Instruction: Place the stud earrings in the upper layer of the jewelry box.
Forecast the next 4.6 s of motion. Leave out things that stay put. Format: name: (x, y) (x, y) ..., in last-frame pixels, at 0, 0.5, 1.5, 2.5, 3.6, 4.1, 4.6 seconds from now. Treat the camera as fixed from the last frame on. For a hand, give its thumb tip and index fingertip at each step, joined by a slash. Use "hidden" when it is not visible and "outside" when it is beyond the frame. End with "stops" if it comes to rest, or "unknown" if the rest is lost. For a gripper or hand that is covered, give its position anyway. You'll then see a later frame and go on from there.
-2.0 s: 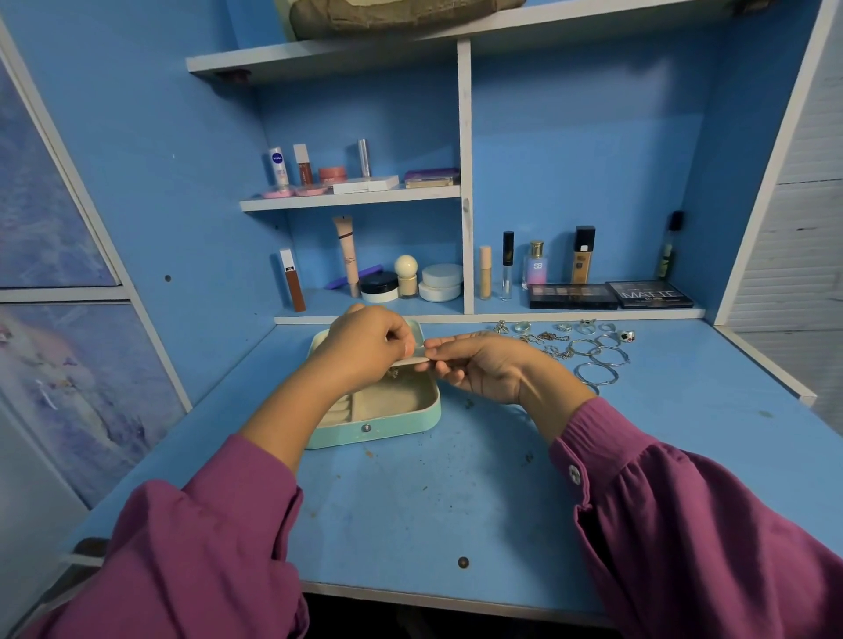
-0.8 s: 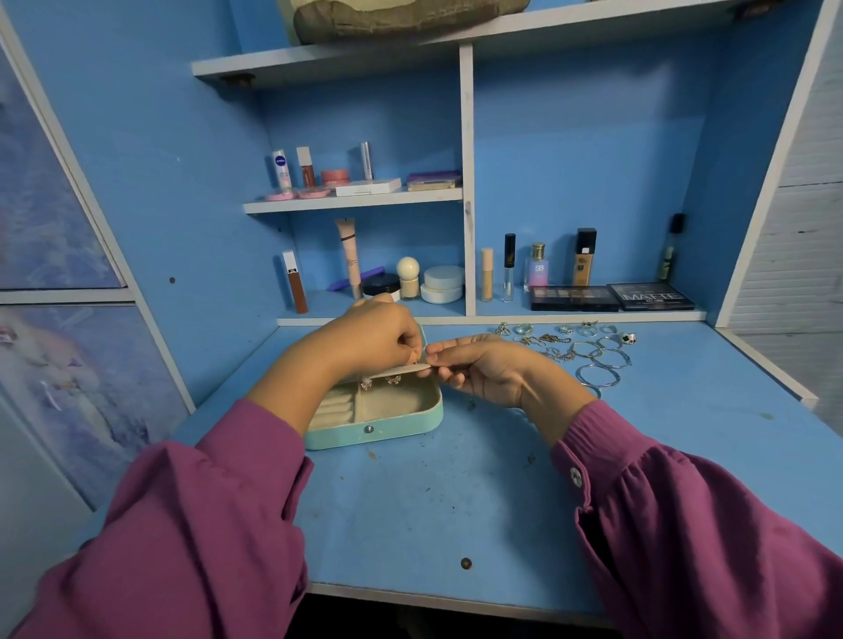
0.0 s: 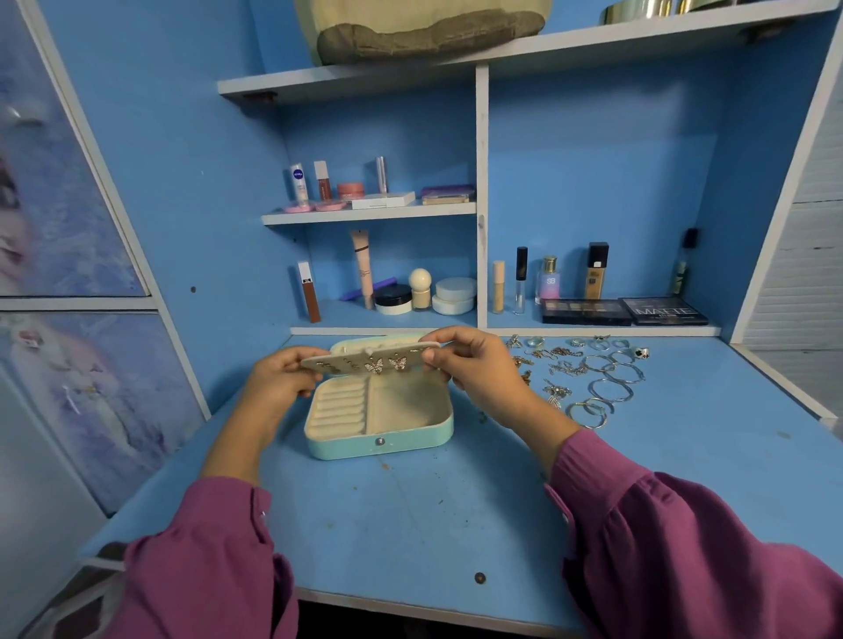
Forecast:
starfish stud earring: hidden hidden hidden (499, 404) (425, 330) (421, 332) (425, 348)
left hand: (313, 386)/(329, 359) (333, 367)/(330, 348) (334, 356)/(336, 350) (339, 352)/(339, 351) (337, 356)/(336, 350) (337, 358)/(334, 351) (331, 367)/(325, 361)
right hand: (425, 354)/(421, 345) (440, 339)/(438, 333) (531, 428)/(522, 421) (500, 403)/(504, 406) (425, 324)/(437, 309) (443, 315)/(436, 325) (435, 333)/(428, 340)

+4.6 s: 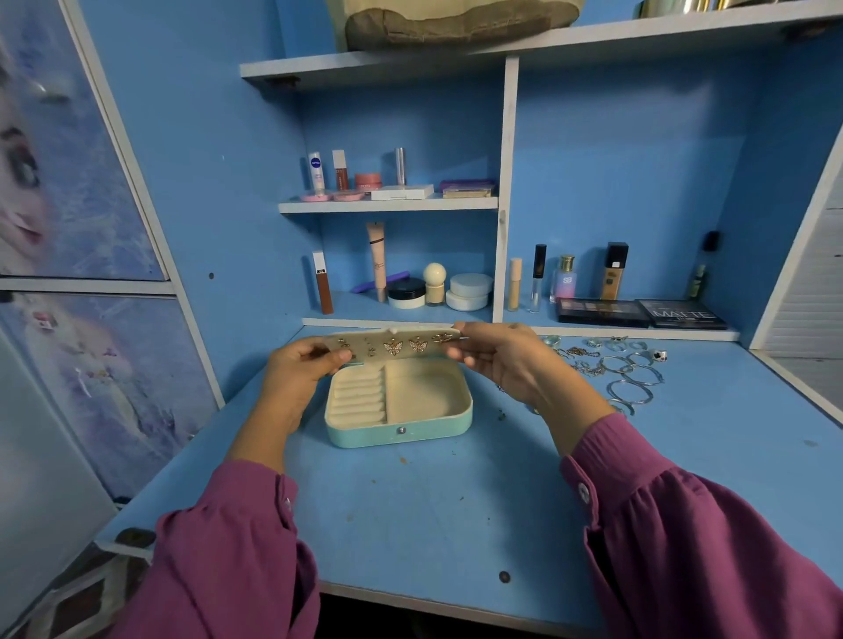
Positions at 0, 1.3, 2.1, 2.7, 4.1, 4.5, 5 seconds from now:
left hand: (348, 359)/(343, 353) (497, 420)/(489, 424) (497, 408)/(487, 417) (431, 325)/(433, 330) (442, 349)/(448, 355) stops
right hand: (456, 328)/(449, 335) (459, 337)/(452, 341) (457, 350)/(449, 352) (460, 360)/(457, 344) (459, 364)/(453, 351) stops

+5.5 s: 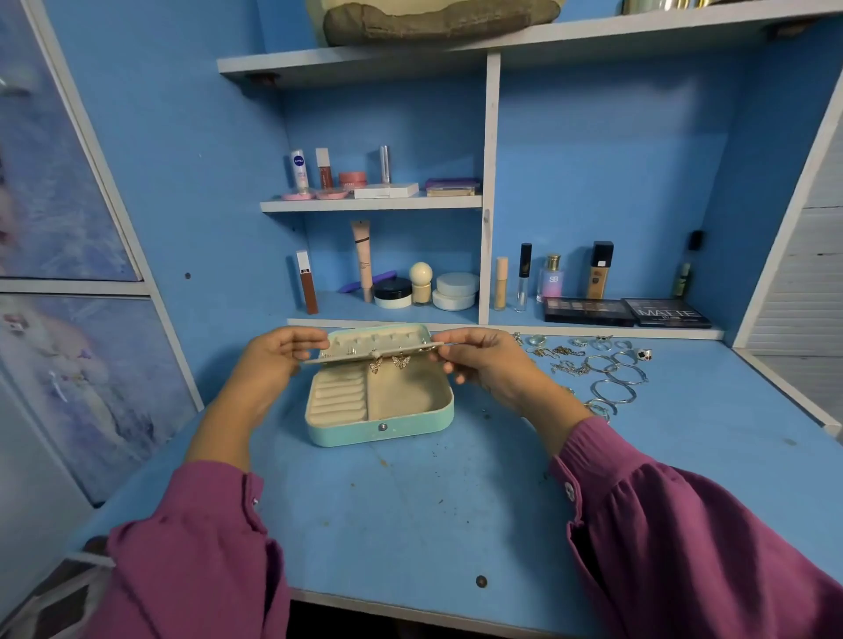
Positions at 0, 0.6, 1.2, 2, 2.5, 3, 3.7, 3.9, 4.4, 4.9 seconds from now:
starfish stud earring: hidden hidden (423, 337) (417, 315) stops
green square stud earring: hidden hidden hidden (526, 398) (526, 398) (526, 398) (484, 363) (443, 363) (426, 343) (422, 342)
left hand: (298, 368)/(327, 338) (352, 379)/(346, 359) (352, 353)/(341, 334) (326, 341)/(337, 339) (325, 353)/(332, 342) (325, 358)/(330, 340) (335, 360)/(332, 344) (333, 363)/(332, 345) stops
right hand: (439, 351)/(431, 343) (431, 355)/(425, 342) (432, 332)/(430, 328) (434, 364)/(434, 331) (443, 363)/(434, 346) (501, 371)/(494, 371) (493, 365)/(489, 372) (452, 360)/(444, 362) (434, 340)/(423, 341) (427, 337)/(429, 336)

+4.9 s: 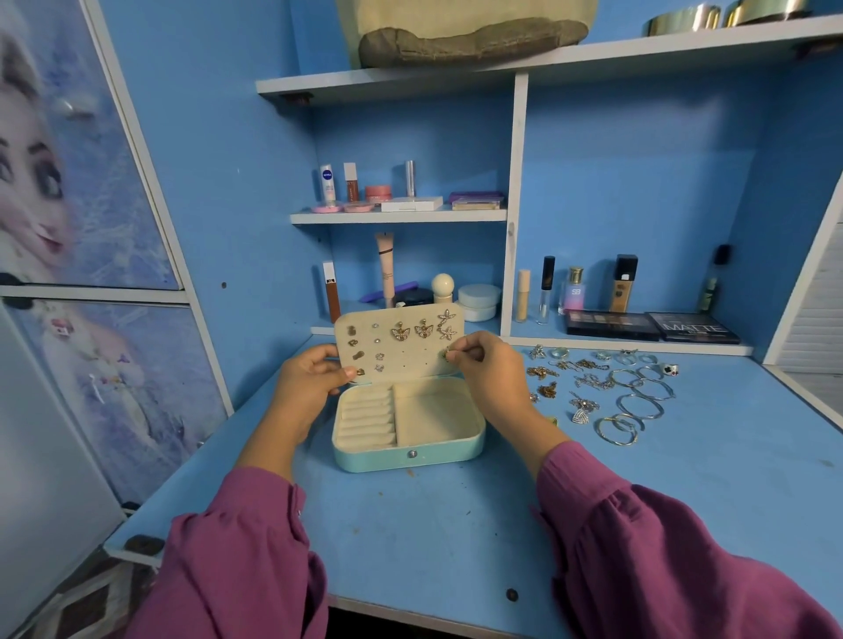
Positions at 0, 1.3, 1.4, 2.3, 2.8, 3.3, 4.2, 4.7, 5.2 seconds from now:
left hand: (354, 371)/(355, 353) (354, 381)/(352, 361) (353, 379)/(353, 357) (500, 426)/(502, 431) (495, 430)/(497, 426) (430, 337)/(434, 346) (450, 351)/(451, 358) (447, 350)/(452, 362) (366, 331)/(387, 328)
right hand: (452, 349)/(454, 347) (466, 354)/(457, 362) (462, 357)/(455, 363) (465, 365)/(459, 360) (465, 362)/(458, 359) (462, 368)/(457, 366) (462, 369)/(457, 366) (463, 370)/(456, 365) (470, 369)/(456, 361)

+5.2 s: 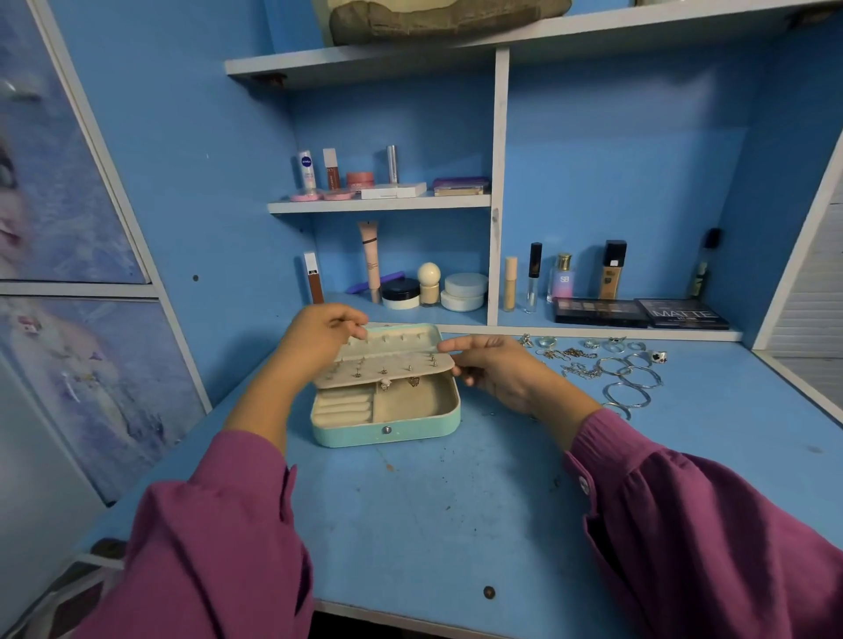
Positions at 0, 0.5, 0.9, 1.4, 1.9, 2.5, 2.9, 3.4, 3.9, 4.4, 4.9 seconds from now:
green square stud earring: hidden (437, 349) (432, 342) (425, 333) (425, 333) (425, 333) (425, 333) (425, 333) (425, 333) hidden hidden
green square stud earring: hidden hidden (535, 415) (535, 414) (501, 385) (434, 350) (424, 350) (427, 348) (431, 350) hidden hidden
left hand: (345, 323)/(367, 319) (333, 372)/(337, 352) (336, 357)/(337, 351) (330, 344)/(341, 342) (329, 339)/(339, 335) (330, 341)/(339, 334) (329, 340)/(340, 335) (330, 342)/(341, 338) (331, 346)/(343, 339) (335, 357)/(343, 354) (293, 311)/(303, 295)
right hand: (453, 360)/(439, 353) (445, 353)/(437, 344) (486, 360)/(484, 365) (529, 406)/(520, 399) (500, 386)/(498, 379) (436, 348)/(430, 347) (430, 345)/(425, 347) (424, 344)/(445, 332) (433, 348)/(438, 344) (450, 334)/(439, 343) (450, 334)/(441, 341)

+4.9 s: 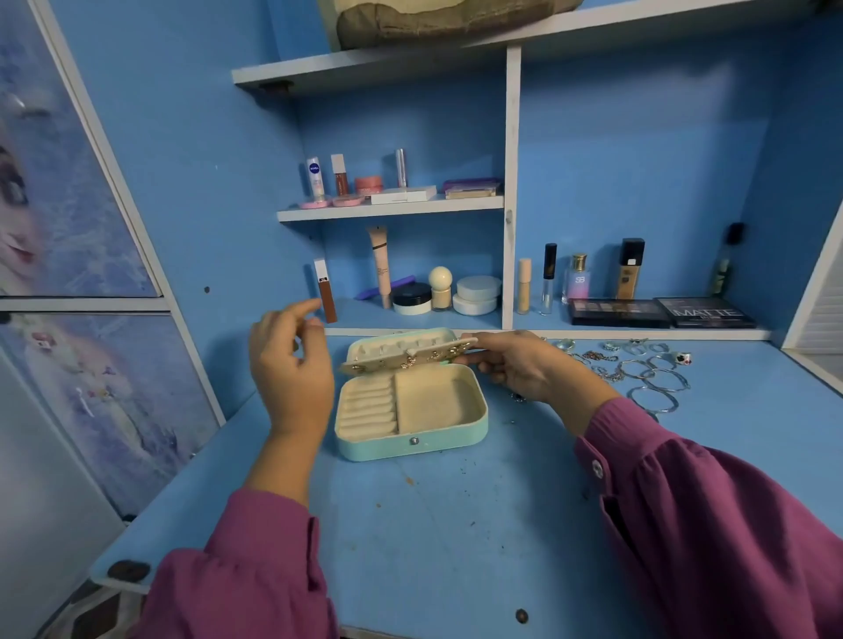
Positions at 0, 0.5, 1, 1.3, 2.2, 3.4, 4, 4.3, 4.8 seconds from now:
left hand: (306, 321)/(316, 305) (508, 421)/(497, 423) (498, 439)/(502, 428) (513, 427)/(504, 424) (419, 317)/(431, 330) (442, 346)/(447, 353) (446, 344)/(450, 352) (426, 338)/(434, 342) (347, 373)/(352, 362)
right hand: (466, 340)/(457, 347) (460, 339)/(457, 352) (459, 338)/(455, 351) (459, 339)/(457, 352) (459, 362)/(457, 356) (462, 368)/(459, 358) (460, 369)/(457, 359) (462, 357)/(459, 356) (460, 345)/(456, 353)

